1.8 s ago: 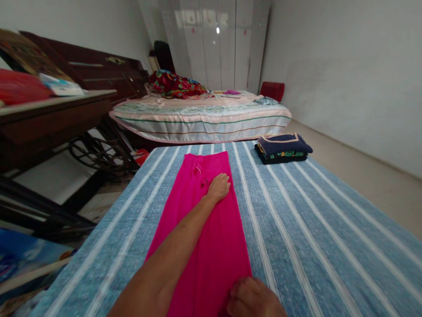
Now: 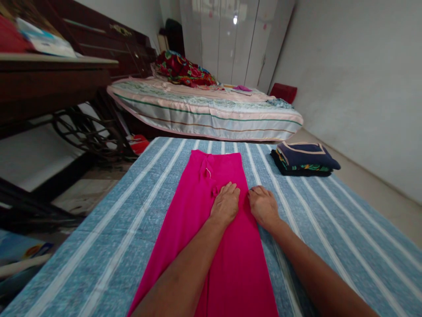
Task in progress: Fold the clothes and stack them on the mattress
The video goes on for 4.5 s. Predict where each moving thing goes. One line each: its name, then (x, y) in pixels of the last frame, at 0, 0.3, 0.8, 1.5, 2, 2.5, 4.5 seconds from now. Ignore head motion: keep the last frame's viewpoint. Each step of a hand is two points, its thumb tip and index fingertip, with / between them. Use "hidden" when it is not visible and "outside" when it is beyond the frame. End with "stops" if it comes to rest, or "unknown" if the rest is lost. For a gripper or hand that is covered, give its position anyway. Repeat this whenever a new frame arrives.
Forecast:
left hand: (234, 197)/(240, 190) (234, 197)/(240, 190) (235, 196)/(241, 188) (246, 218)/(247, 207) (258, 274)/(247, 240) outside/(209, 298) (196, 252)/(203, 235)
right hand: (249, 195)/(247, 195) (248, 187)/(246, 185) (251, 196)/(250, 189) outside/(240, 287) outside outside (212, 267)/(213, 275)

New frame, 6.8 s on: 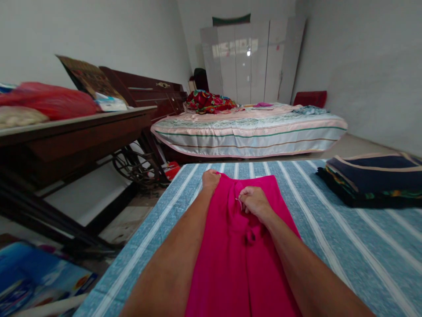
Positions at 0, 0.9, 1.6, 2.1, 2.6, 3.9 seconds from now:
left hand: (220, 175)/(219, 173) (226, 189)/(227, 185) (230, 190)/(228, 183) (232, 192)/(229, 186) (234, 193)/(228, 185) (238, 194)/(227, 185)
right hand: (242, 200)/(239, 201) (239, 195)/(241, 200) (238, 222)/(250, 224) (241, 226)/(244, 223) (247, 209)/(248, 211) (263, 196)/(263, 194)

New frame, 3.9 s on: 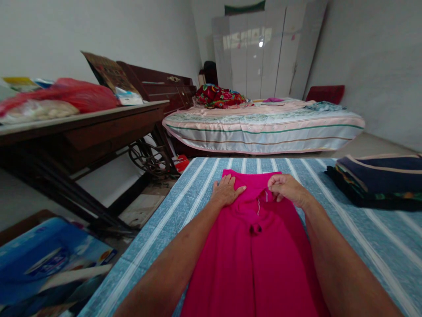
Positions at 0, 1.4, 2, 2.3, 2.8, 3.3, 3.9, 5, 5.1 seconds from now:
bright pink T-shirt: (252, 240) (240, 239) (243, 241) (244, 242) (242, 241) (243, 241) stops
left hand: (245, 187)/(234, 178) (252, 218)/(250, 221) (244, 234)/(245, 240) (243, 232)/(249, 236) (240, 212)/(238, 208) (235, 222)/(234, 227) (223, 234)/(226, 238) (255, 223)/(252, 207) (256, 225)/(252, 208)
right hand: (269, 190)/(269, 187) (265, 190)/(264, 186) (270, 190)/(265, 186) (270, 194)/(265, 190) (269, 193)/(265, 190) (268, 195)/(265, 191) (270, 202)/(268, 198) (262, 197)/(269, 200) (262, 197)/(269, 200)

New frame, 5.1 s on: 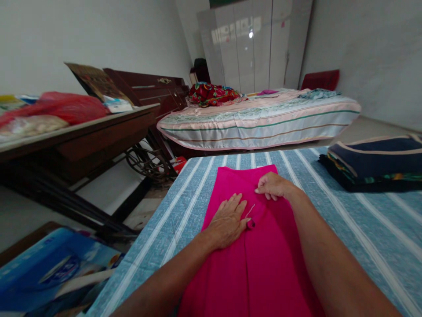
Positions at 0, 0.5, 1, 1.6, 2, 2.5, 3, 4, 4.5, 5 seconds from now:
bright pink T-shirt: (247, 238) (253, 232) (253, 232) (253, 232) (253, 232) (253, 232) (253, 232) (253, 232) (257, 239) (258, 234)
left hand: (249, 219)/(246, 203) (251, 219)/(247, 203) (250, 219)/(246, 202) (248, 221)/(242, 202) (215, 299)/(220, 259) outside outside unknown
right hand: (256, 192)/(262, 194) (241, 187)/(245, 190) (254, 228)/(250, 215) (246, 252)/(251, 222) unknown

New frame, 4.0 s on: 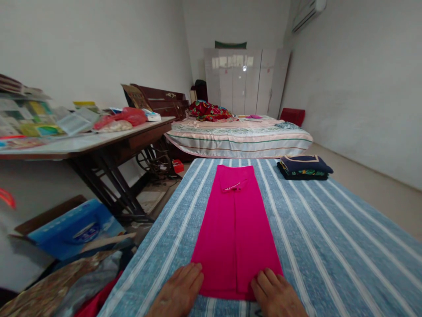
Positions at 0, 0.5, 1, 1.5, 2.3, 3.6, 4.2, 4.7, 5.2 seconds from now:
bright pink T-shirt: (236, 225) (238, 225) (239, 222) (239, 217) (238, 217) (226, 208) (225, 205) (228, 210) (228, 212)
left hand: (185, 293)/(207, 276) (195, 281)/(210, 272) (217, 288)/(229, 276) (220, 276)/(228, 276) (205, 274)/(217, 270) (211, 266)/(223, 252) (218, 260)/(225, 249) (217, 260)/(225, 251) (214, 262)/(223, 253)
right hand: (255, 286)/(254, 287) (261, 295)/(255, 286) (259, 301)/(251, 281) (259, 289)/(252, 276) (269, 288)/(248, 275) (253, 273)/(252, 267) (256, 273)/(253, 267) (256, 279)/(253, 273) (255, 280)/(252, 275)

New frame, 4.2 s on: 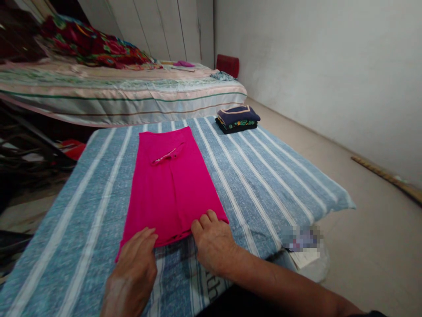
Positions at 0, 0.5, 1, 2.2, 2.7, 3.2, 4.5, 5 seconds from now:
bright pink T-shirt: (170, 183) (170, 188) (169, 189) (170, 226) (162, 209) (172, 187) (172, 181) (173, 183)
right hand: (198, 239)/(196, 235) (200, 243)/(197, 239) (200, 244)/(197, 241) (222, 267)/(215, 275) (210, 220)/(209, 226) (173, 151)/(176, 152) (186, 149)/(183, 148) (186, 149)/(185, 149)

